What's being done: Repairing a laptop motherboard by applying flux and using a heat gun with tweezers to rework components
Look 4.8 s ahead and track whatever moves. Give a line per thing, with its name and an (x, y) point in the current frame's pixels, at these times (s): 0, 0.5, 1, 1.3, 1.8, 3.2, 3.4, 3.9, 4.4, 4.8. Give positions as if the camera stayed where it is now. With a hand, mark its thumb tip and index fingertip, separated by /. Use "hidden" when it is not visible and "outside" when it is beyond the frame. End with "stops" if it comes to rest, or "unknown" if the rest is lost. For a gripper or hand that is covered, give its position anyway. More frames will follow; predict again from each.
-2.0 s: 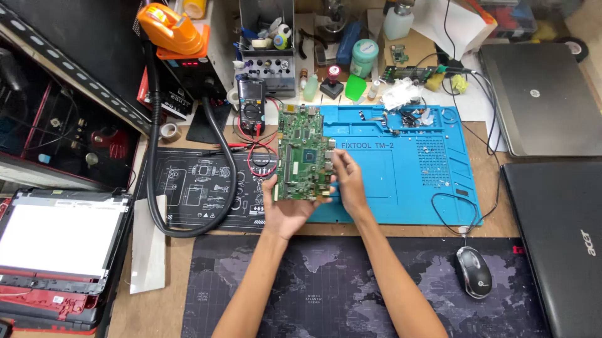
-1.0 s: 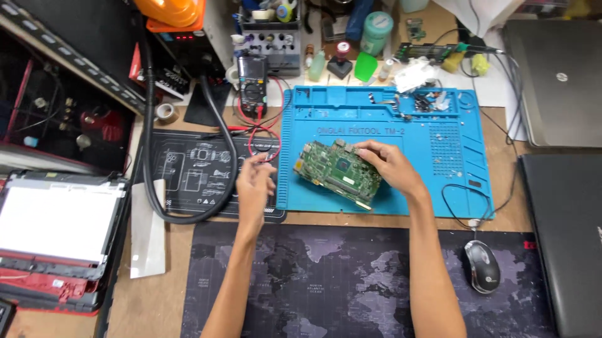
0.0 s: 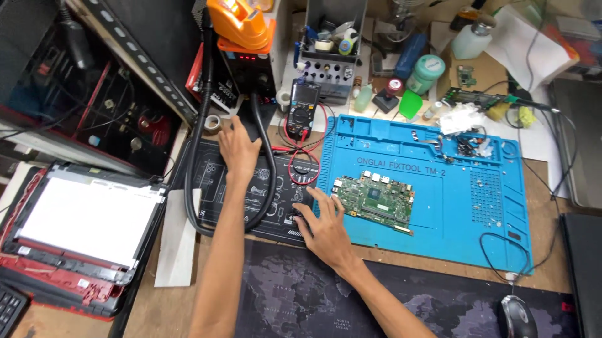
green laptop motherboard: (373, 201) (373, 201) (373, 201) (373, 201) (373, 201) (356, 200) (346, 199) (362, 205) (369, 207) (374, 207)
black board holder with colored knobs: (256, 115) (250, 121) (235, 138) (247, 142) (351, 224) (453, 212) (443, 203) (413, 204) stops
left hand: (259, 140)/(238, 119) (261, 142)/(233, 126) (250, 138)/(220, 129) (256, 142)/(224, 137) (346, 231)/(323, 192) (336, 226)/(355, 175) (326, 230)/(342, 173) (343, 230)/(359, 182) (351, 231)/(367, 185) (355, 233)/(372, 190)
right hand: (297, 217)/(295, 206) (298, 217)/(297, 208) (299, 219)/(299, 210) (300, 220)/(302, 204) (330, 261)/(341, 196) (437, 237)/(461, 196) (435, 231)/(450, 189) (406, 229)/(413, 174) (405, 231)/(430, 181) (421, 224)/(435, 182)

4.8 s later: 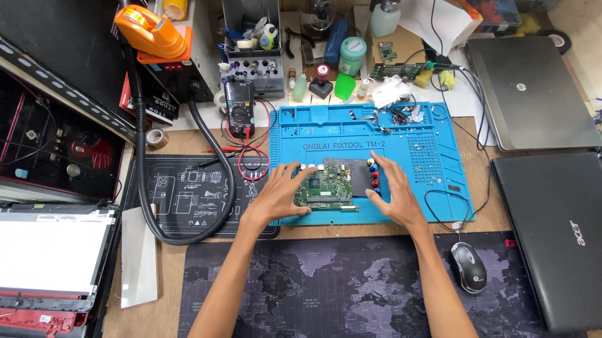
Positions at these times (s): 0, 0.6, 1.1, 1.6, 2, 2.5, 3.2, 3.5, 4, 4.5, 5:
small flux bottle with white cap: (363, 89) (363, 89) (363, 89) (363, 89) (363, 89) (368, 86) (320, 181) (317, 182) (317, 182) (318, 182) (351, 172)
left hand: (307, 214)/(317, 171) (317, 206)/(312, 165) (288, 160)/(291, 148) (285, 160)/(289, 152) (285, 160)/(290, 153) (285, 160)/(290, 152) (303, 181)/(303, 169) (302, 178)/(303, 175) (301, 178)/(302, 174) (299, 175)/(300, 173) (292, 166)/(295, 160)
right hand: (365, 194)/(371, 152) (365, 193)/(369, 154) (366, 192)/(369, 155) (364, 188)/(368, 156) (363, 128)/(363, 115) (356, 104)/(356, 89) (327, 190)/(324, 177) (323, 191)/(319, 180) (324, 191)/(319, 179) (324, 191)/(321, 179) (351, 179)/(353, 169)

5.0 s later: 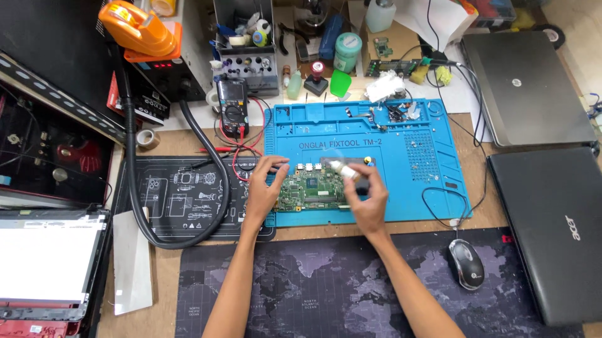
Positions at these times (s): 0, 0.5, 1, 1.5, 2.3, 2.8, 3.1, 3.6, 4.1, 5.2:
small flux bottle with white cap: (348, 172) (374, 162) (370, 169) (367, 171) (367, 171) (367, 171) (366, 172) (366, 173) (371, 170) (298, 119)
left hand: (288, 166)/(290, 161) (304, 184)/(295, 170) (305, 184)/(296, 168) (305, 184)/(296, 168) (305, 185)/(297, 168) (305, 185)/(297, 168) (305, 185)/(297, 168) (305, 184)/(297, 169) (306, 185)/(296, 169) (305, 126)/(307, 110)
right hand: (348, 179)/(349, 169) (370, 165)/(369, 160) (367, 170)/(369, 170) (364, 172)/(366, 172) (366, 171)/(367, 173) (364, 171)/(367, 174) (363, 172)/(367, 176) (361, 173)/(366, 178) (367, 171)/(371, 173) (315, 133)/(314, 116)

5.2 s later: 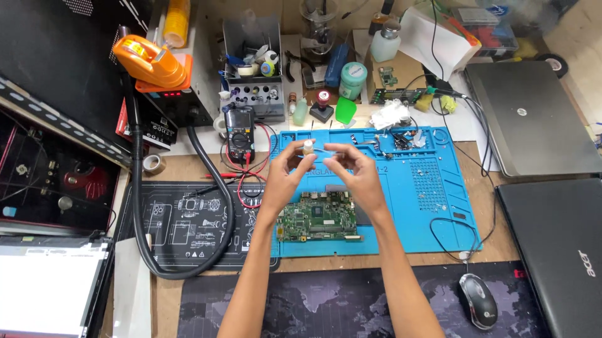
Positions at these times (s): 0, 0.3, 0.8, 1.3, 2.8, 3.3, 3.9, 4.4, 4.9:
small flux bottle with white cap: (307, 150) (314, 157) (321, 170) (321, 173) (323, 175) (323, 175) (324, 176) (336, 170) (368, 141)
left hand: (313, 156)/(315, 141) (319, 163)/(321, 147) (328, 177)/(333, 160) (330, 181)/(334, 164) (332, 183)/(338, 165) (331, 182)/(337, 164) (333, 183)/(338, 165) (335, 180)/(332, 148) (291, 187)/(294, 177)
right hand: (323, 164)/(323, 146) (345, 158)/(338, 148) (343, 161)/(341, 155) (344, 164)/(348, 156) (345, 165)/(348, 159) (345, 165)/(349, 159) (344, 168)/(346, 159) (334, 175)/(332, 165) (360, 143)/(364, 137)

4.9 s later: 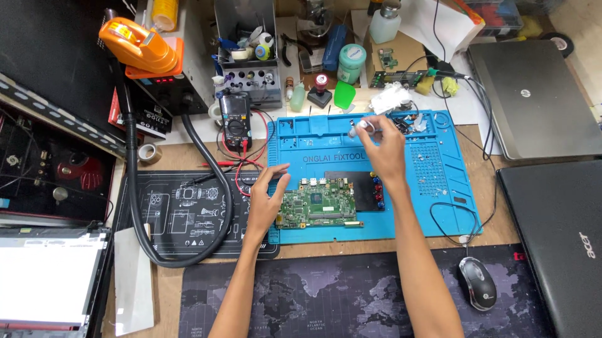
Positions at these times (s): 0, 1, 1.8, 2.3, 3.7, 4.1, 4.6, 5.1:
small flux bottle with white cap: (366, 126) (333, 104) stops
black heat gun with hose: (120, 77) (120, 77) (115, 81) (81, 58) (306, 191) (316, 194) (349, 176) (384, 164)
left hand: (288, 174)/(291, 164) (271, 178)/(281, 168) (143, 128)/(117, 117) (109, 103)/(100, 107) (229, 198)/(261, 182) (260, 200)/(271, 183) (229, 213)/(225, 193) (214, 231)/(199, 209)
right hand: (358, 128)/(361, 121) (310, 147)/(311, 138) (212, 265)/(212, 241) (212, 261)/(210, 239) (282, 209)/(273, 181) (298, 206)/(291, 185) (324, 186)/(327, 166) (369, 148)/(369, 141)

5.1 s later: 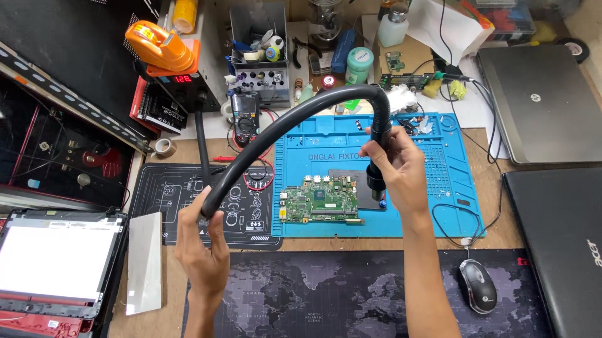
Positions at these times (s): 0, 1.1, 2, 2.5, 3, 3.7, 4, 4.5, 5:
black heat gun with hose: (379, 158) (353, 167) (318, 182) (307, 185) (271, 181) (226, 160) (221, 158) (218, 159) (204, 164)
left hand: (219, 215)/(206, 194) (187, 219)/(154, 212) (323, 198)/(302, 166) (319, 189)/(299, 157) (283, 173)/(263, 163) (218, 129)/(220, 152) (211, 127)/(215, 151) (207, 127)/(210, 151) (191, 137)/(193, 159)
right hand: (368, 144)/(368, 137) (339, 156)/(341, 149) (296, 184)/(310, 169) (346, 157)/(335, 145) (370, 174)/(341, 180) (330, 115)/(330, 138) (265, 99)/(271, 89) (265, 82)/(265, 81) (329, 71)/(327, 78)

